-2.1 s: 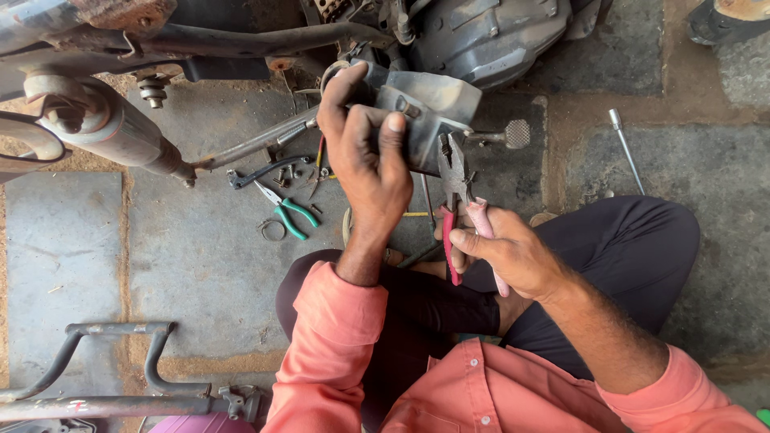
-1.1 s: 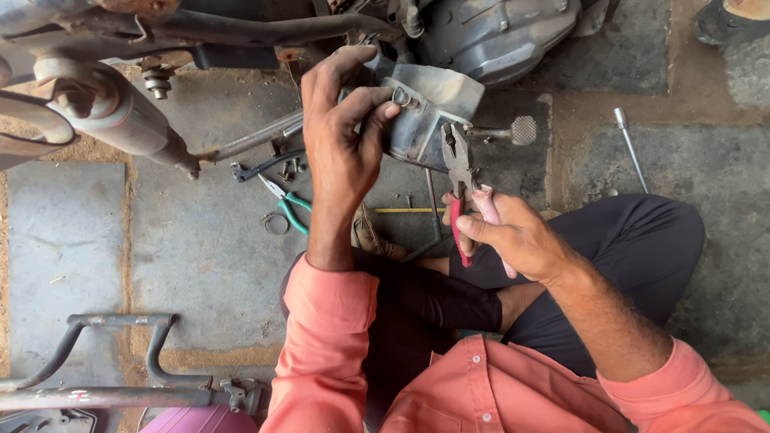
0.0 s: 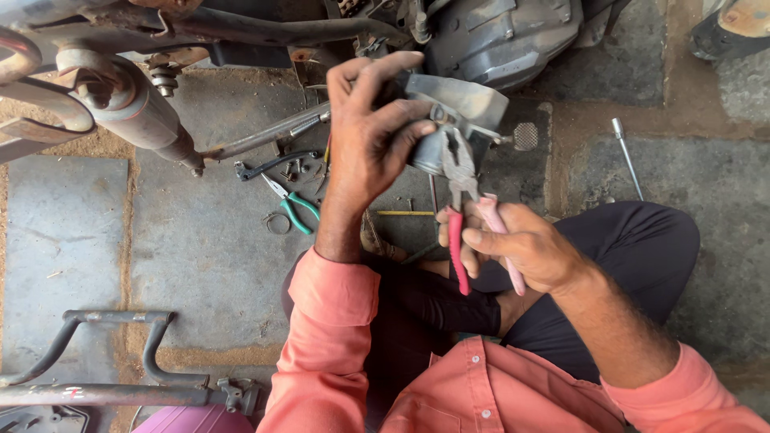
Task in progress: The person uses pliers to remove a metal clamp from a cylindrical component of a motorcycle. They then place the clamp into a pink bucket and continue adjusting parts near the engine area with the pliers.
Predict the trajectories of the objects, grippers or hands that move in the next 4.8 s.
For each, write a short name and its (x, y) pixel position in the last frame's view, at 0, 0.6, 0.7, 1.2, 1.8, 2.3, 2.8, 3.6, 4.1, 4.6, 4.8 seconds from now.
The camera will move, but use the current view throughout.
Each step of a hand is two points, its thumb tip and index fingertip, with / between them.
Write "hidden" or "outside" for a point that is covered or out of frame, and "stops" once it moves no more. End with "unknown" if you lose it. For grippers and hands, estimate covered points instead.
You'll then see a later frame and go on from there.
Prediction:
pliers with red and pink handles: (470, 206) (510, 225) (506, 226) (512, 208) (521, 218) (516, 228) (524, 219) (541, 239) (558, 233) (546, 246) (543, 217)
grey air filter housing: (443, 119) (455, 124) (458, 123) (470, 132) (474, 136) (474, 138) (477, 123) (469, 146) (458, 157) (455, 156) (462, 148)
small metal hose clamp: (438, 113) (480, 117) (480, 117) (480, 117) hidden hidden (526, 126) (537, 161) (530, 166) (524, 192) (516, 155)
left hand: (439, 128)/(431, 106) (436, 101)/(424, 57) (432, 100)/(427, 67) (460, 116)/(462, 92) (476, 126)/(478, 102) (460, 111)/(451, 90) (460, 101)/(445, 82) (482, 134)/(477, 114) (478, 139)/(471, 120) (471, 136)/(468, 115) (473, 162)/(488, 114)
right hand: (469, 231)/(444, 226) (508, 251)/(474, 241) (508, 256)/(471, 246) (510, 237)/(474, 228) (521, 238)/(487, 240) (521, 244)/(501, 261) (552, 231)/(539, 260) (536, 280)/(520, 233) (545, 245)/(560, 207) (544, 259)/(507, 243) (526, 231)/(510, 214)

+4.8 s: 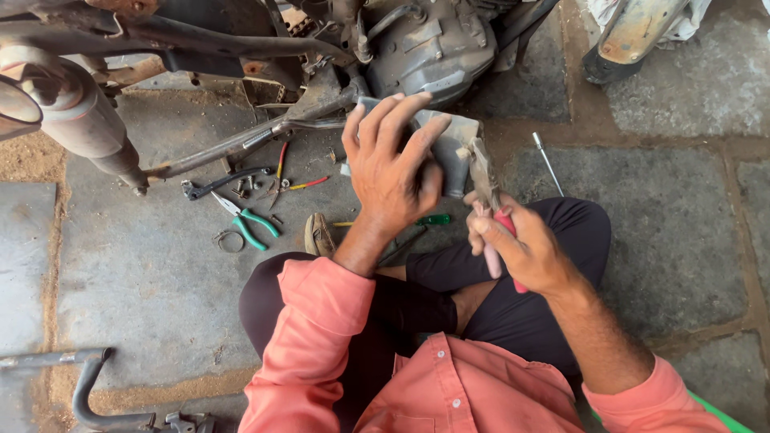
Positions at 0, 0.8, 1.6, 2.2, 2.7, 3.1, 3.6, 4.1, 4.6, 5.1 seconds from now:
pliers with red and pink handles: (493, 208) (488, 203) (484, 198) (478, 195) (482, 192) (505, 190) (502, 178) (499, 146) (498, 144) (547, 197)
grey air filter housing: (421, 147) (416, 147) (416, 143) (418, 142) (421, 140) (421, 137) (423, 136) (420, 137) (415, 137) (427, 131)
small metal hose clamp: (467, 152) (450, 148) hidden hidden (442, 141) (446, 138) (446, 129) (444, 134) (443, 137) (439, 124)
left hand: (431, 160)/(442, 115) (453, 157)/(451, 130) (443, 149)/(443, 125) (443, 142)/(439, 126) (452, 146)/(443, 123) (459, 151)/(455, 121) (449, 143)/(448, 107) (448, 146)/(443, 114) (445, 142)/(441, 114) (442, 132)/(434, 105)
right hand: (480, 220)/(465, 209) (467, 215)/(479, 197) (461, 214)/(479, 171) (465, 212)/(470, 174) (467, 214)/(476, 173) (495, 213)/(495, 152) (493, 199)/(497, 136) (516, 165)/(505, 116) (523, 141)/(481, 126) (543, 219)/(524, 214)

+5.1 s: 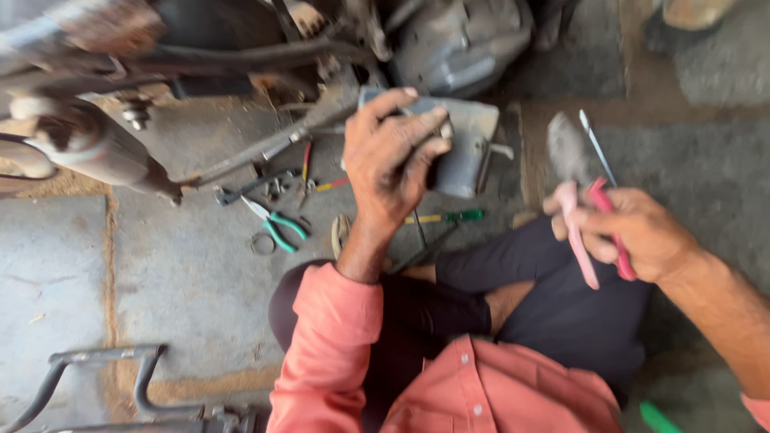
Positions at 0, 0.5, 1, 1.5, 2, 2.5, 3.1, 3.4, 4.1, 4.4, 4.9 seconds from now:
pliers with red and pink handles: (582, 192) (565, 160) (544, 140) (551, 132) (538, 127) (538, 149) (543, 125) (539, 116) (542, 108) stops
small metal hose clamp: (446, 130) (450, 137) (451, 140) (451, 137) (445, 133) (458, 132) (454, 116) (447, 109) (445, 104) stops
left hand: (450, 138)/(439, 110) (461, 147)/(447, 118) (462, 153)/(451, 121) (458, 146)/(448, 119) (450, 133)/(442, 117) (463, 145)/(458, 109) (449, 129)/(439, 125) (448, 125)/(441, 123) (452, 118)/(442, 126) stops
right hand: (578, 218)/(556, 211) (582, 184)/(585, 123) (572, 144)/(555, 92) (568, 117)/(581, 75) (561, 103)/(583, 90) (535, 164)/(539, 145) (569, 130)/(567, 86) (570, 109)/(570, 70) (583, 92)/(581, 56) (578, 96)/(576, 52) (578, 78)/(592, 77)

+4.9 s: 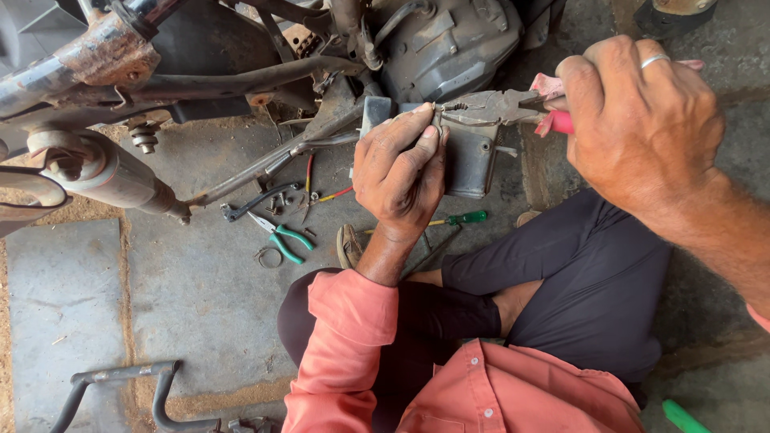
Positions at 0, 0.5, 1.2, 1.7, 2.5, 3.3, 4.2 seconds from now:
pliers with red and pink handles: (534, 107) (543, 105) (541, 100) (536, 101) (536, 99) (537, 108) (528, 140)
small metal hose clamp: (437, 112) (446, 107) (439, 114) (448, 114) (452, 114) (447, 115) (448, 123)
right hand: (573, 78)/(587, 77) (567, 86)/(590, 77) (573, 76)/(580, 50) (573, 77)/(573, 48) (567, 85)/(571, 63) (558, 79)/(580, 78) (524, 164)/(543, 153)

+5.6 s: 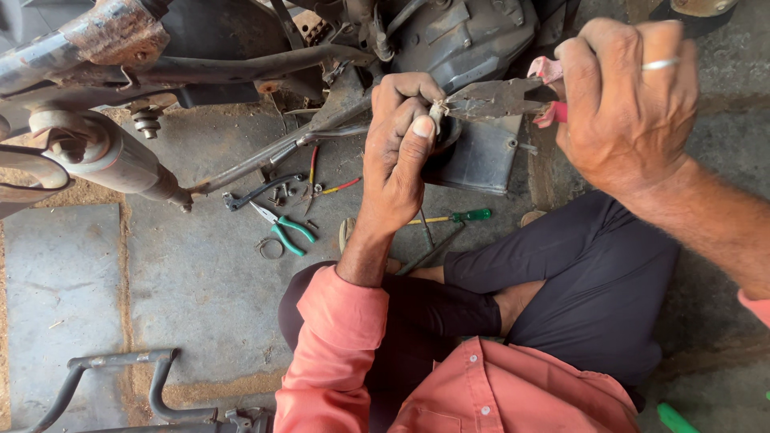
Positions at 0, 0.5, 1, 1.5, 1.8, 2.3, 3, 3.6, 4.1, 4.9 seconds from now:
pliers with red and pink handles: (534, 96) (539, 102) (537, 117) (534, 138) (533, 135) (542, 137) (551, 139) (554, 152) (580, 142) (563, 186)
small metal hose clamp: (440, 107) (446, 105) (449, 117) (428, 99) (447, 104) (453, 103) (457, 106) (459, 114) (481, 132) (478, 129)
left hand: (427, 121)/(429, 148) (433, 126)/(429, 149) (466, 126)/(444, 93) (424, 110)/(431, 84) (437, 112)/(443, 88) (450, 115)/(448, 96) (455, 119)/(454, 101) (458, 123)/(456, 108) (470, 142)/(476, 126) (473, 138)/(474, 117)
right hand: (567, 56)/(579, 42) (556, 81)/(582, 75) (552, 92)/(573, 83) (535, 155)/(541, 128) (534, 159)/(533, 135) (544, 160)/(544, 141) (559, 171)/(592, 181) (548, 181)/(571, 201) (578, 179)/(599, 183) (557, 207)/(574, 234)

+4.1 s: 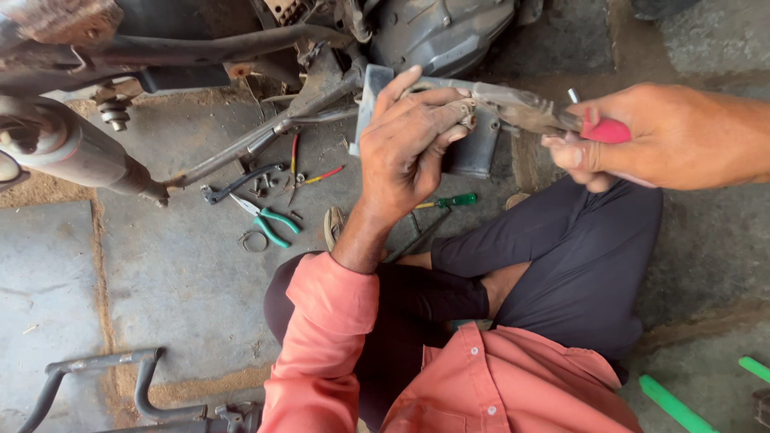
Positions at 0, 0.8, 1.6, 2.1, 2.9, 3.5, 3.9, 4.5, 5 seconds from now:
pliers with red and pink handles: (565, 125) (550, 167) (589, 186) (552, 161) (469, 204) (454, 176) (450, 163) (455, 192) (494, 195)
grey air filter housing: (433, 123) (431, 125) (432, 126) (434, 129) (396, 132) (396, 132) (396, 132) (396, 132) (432, 140)
small metal hose clamp: (469, 114) (467, 109) (493, 163) (471, 126) (291, 99) hidden hidden (251, 291) (251, 291)
left hand: (459, 123)/(464, 105) (462, 119)/(463, 97) (452, 140)/(476, 123) (456, 123)/(449, 116) (297, 110)/(291, 100) (195, 285)/(201, 277) (214, 299)/(208, 282) (338, 248)/(261, 203) (407, 188)/(400, 104)
right hand: (564, 161)/(584, 165) (544, 188)/(561, 215) (585, 213)/(585, 195) (554, 193)/(572, 195) (466, 216)/(455, 157) (444, 191)/(430, 147) (443, 180)/(431, 138) (453, 208)/(431, 157) (489, 209)/(469, 162)

